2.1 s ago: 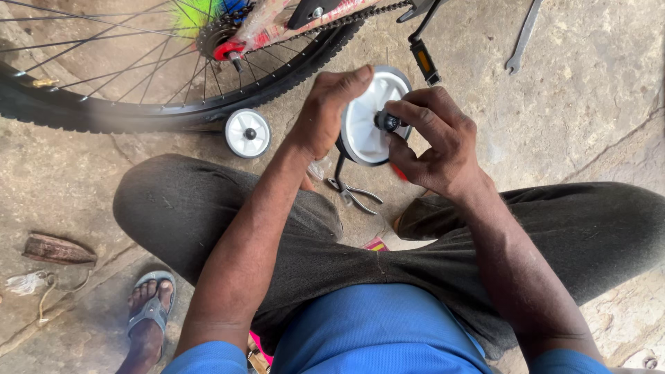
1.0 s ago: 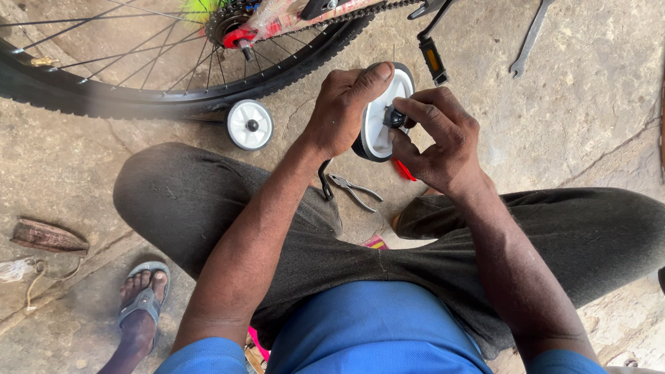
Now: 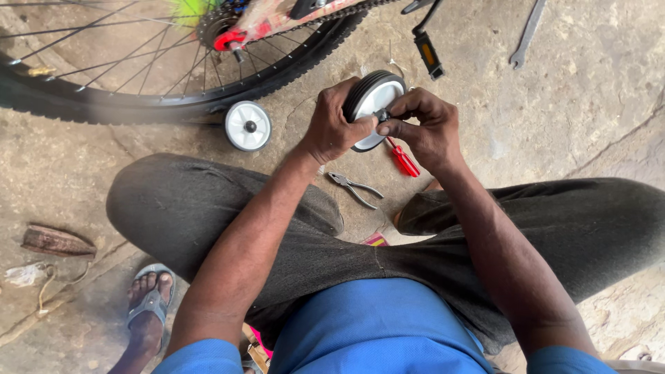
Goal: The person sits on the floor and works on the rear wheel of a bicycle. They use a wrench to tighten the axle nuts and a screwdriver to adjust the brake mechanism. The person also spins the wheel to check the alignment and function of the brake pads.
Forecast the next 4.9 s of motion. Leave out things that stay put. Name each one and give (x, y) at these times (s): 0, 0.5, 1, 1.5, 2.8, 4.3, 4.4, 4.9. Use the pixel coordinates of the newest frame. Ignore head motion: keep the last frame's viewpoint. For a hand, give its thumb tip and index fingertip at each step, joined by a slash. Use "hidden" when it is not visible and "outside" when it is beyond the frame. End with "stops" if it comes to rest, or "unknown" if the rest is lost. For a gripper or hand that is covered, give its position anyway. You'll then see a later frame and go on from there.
white training wheel with black bracket: (374, 110) (380, 123) (379, 120) (377, 105) (381, 88) (425, 87) (425, 87) (422, 93)
pliers with dark handles: (353, 188) (353, 188) (353, 188) (353, 188) (353, 188) (505, 95) (495, 127) (477, 103)
left hand: (382, 112)/(377, 95) (394, 167)/(377, 103) (396, 153)/(385, 107) (350, 85)/(376, 80) (369, 57)/(380, 61) (405, 43)/(414, 41) (404, 44)/(417, 45) (406, 51)/(427, 61)
right hand: (381, 129)/(394, 117) (378, 146)/(396, 88) (377, 141)/(395, 84) (378, 121)/(394, 95) (390, 142)/(389, 135) (476, 143)/(488, 88) (477, 142)/(484, 90) (451, 151)/(460, 108)

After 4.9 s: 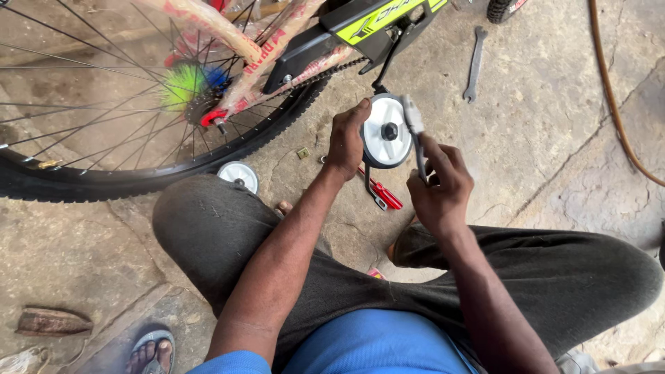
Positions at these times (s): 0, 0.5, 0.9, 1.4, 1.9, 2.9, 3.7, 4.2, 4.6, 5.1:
white training wheel with black bracket: (386, 131) (376, 140) (363, 139) (362, 128) (314, 125) (293, 169) stops
pliers with dark handles: (417, 135) (395, 152) (397, 164) (396, 165) (353, 163) (323, 182) (272, 232) stops
silver ring spanner: (326, 159) (326, 159) (326, 159) (326, 159) (326, 159) (326, 159) (286, 140) (217, 167) (251, 144) (228, 141)
silver axle nut: (218, 122) (218, 122) (218, 122) (218, 122) (218, 122) (218, 122) (218, 122) (218, 122) (240, 143) (222, 149)
left hand: (359, 101)/(381, 105) (354, 111)/(368, 129) (342, 109)/(358, 126) (346, 101)/(348, 99) (290, 111)/(285, 101) (238, 136)/(224, 123) (198, 163)/(152, 127) (213, 167)/(162, 136) (211, 166)/(156, 140) (218, 164)/(165, 139)
right hand: (414, 175)/(411, 139) (405, 186)/(407, 141) (386, 190)/(401, 149) (385, 180)/(392, 148) (344, 171)/(347, 167) (327, 190)/(328, 179) (295, 147)/(295, 140) (224, 162)/(229, 155) (272, 133)/(296, 147) (269, 122)/(282, 114)

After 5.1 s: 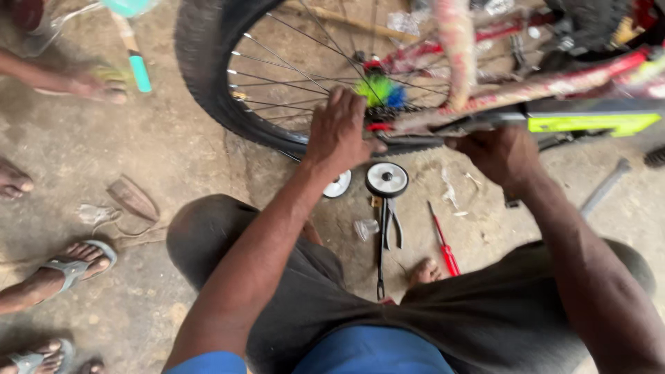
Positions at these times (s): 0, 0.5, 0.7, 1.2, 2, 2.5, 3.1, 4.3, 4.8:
silver ring spanner: (421, 140) (332, 145) (379, 152) (433, 142) (377, 150) (429, 135) (371, 207) (356, 219) (356, 219)
silver axle nut: (381, 135) (378, 139) (380, 127) (382, 128) (382, 131) (382, 132) hidden (379, 121) (375, 124)
left hand: (384, 149)/(363, 105) (213, 70)/(217, 56) (235, 64)/(231, 62) (358, 138)/(368, 126) (366, 145)/(387, 129) (368, 138)/(375, 128) (370, 153)/(397, 133) (367, 115)/(348, 101) (363, 117)/(344, 107)
right hand: (449, 142)/(456, 140) (301, 159)/(299, 138) (323, 166)/(325, 152) (429, 125)/(421, 121) (348, 174)/(348, 163) (444, 130)/(434, 130) (388, 179)/(382, 188) (401, 117)/(386, 125) (390, 130)/(383, 138)

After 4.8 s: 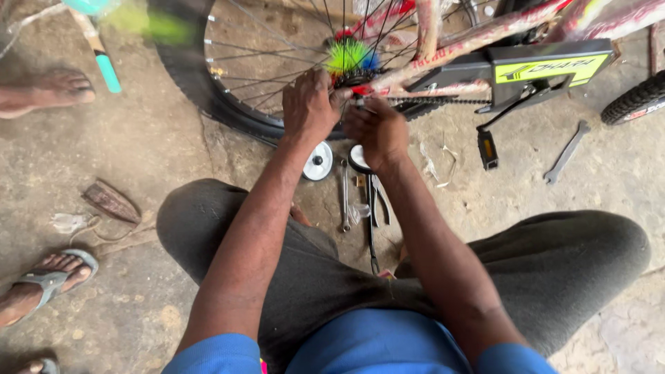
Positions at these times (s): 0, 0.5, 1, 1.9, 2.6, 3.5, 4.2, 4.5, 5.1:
white training wheel with black bracket: (361, 158) (361, 158) (361, 158) (361, 158) (361, 158) (361, 158) (361, 158) (361, 158) (439, 150)
silver axle nut: (359, 102) (358, 105) (360, 107) (367, 112) hidden hidden (366, 126) hidden hidden
left hand: (348, 92)/(328, 83) (351, 92)/(329, 89) (354, 94)/(327, 86) (353, 105)/(364, 85) (352, 112)/(369, 92) (346, 84)/(349, 67) (346, 86)/(344, 81) (359, 98)/(352, 93) (388, 97)/(381, 94)
right hand: (373, 106)/(368, 114) (392, 95)/(372, 109) (378, 101)/(373, 109) (390, 97)/(372, 104) (370, 105)/(371, 98) (359, 90)/(368, 93) (384, 116)/(373, 119) (387, 171)/(387, 176) (370, 188)/(372, 189)

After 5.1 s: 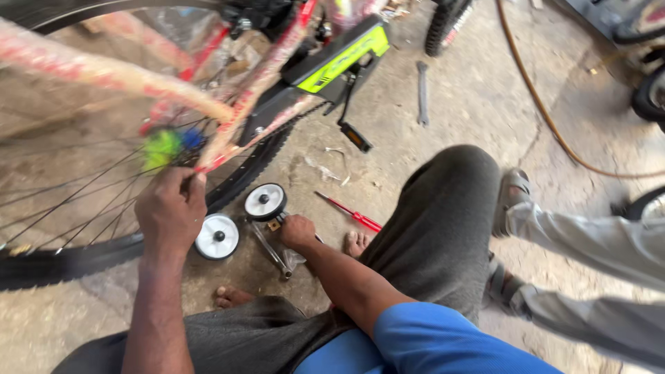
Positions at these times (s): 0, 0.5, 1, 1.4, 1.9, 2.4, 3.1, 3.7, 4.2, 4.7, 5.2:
white training wheel with black bracket: (265, 202) (268, 183) (312, 169) (233, 275) (252, 304) (238, 300) (245, 286) (256, 310) (269, 279) (278, 307) (261, 289)
left hand: (202, 177)/(195, 179) (210, 183)/(201, 182) (281, 249)/(261, 222) (246, 237)/(257, 238) (177, 200)/(206, 203) (207, 203)/(186, 207) (193, 198)/(140, 187) (203, 190)/(152, 182) (196, 192)/(147, 176) (191, 190)/(145, 179) (190, 189)/(150, 183)
right hand: (286, 229)/(289, 227) (274, 223)/(282, 221) (285, 181)/(288, 194) (264, 217)/(268, 208) (231, 242)/(243, 250) (222, 239)/(241, 247) (226, 230)/(244, 243) (213, 236)/(240, 254) (225, 221)/(246, 238) (226, 228)/(245, 249) (218, 219)/(231, 239)

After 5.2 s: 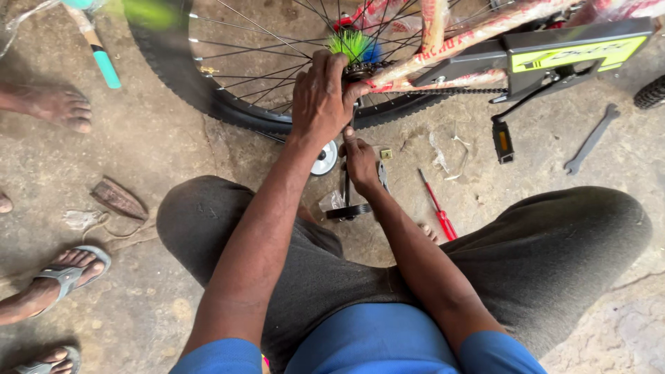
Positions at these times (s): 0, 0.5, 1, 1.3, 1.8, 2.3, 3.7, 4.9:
white training wheel with black bracket: (348, 211) (362, 197) stops
square brass-coloured washer: (386, 154) (386, 154) (395, 146) (394, 128) (363, 114) (367, 103) (370, 94) (367, 93)
left hand: (365, 87)/(342, 60) (366, 91)/(345, 61) (365, 89)/(346, 67) (342, 82)/(337, 78) (356, 116)/(353, 113) (360, 109)/(353, 104) (357, 102)/(350, 98) (354, 98)/(348, 95)
right hand: (352, 130)/(346, 155) (390, 155)/(392, 149) (392, 152)/(393, 148) (406, 133)/(401, 135) (372, 115)/(365, 116) (368, 110)/(367, 108) (385, 135)/(383, 123) (368, 115)/(375, 109)

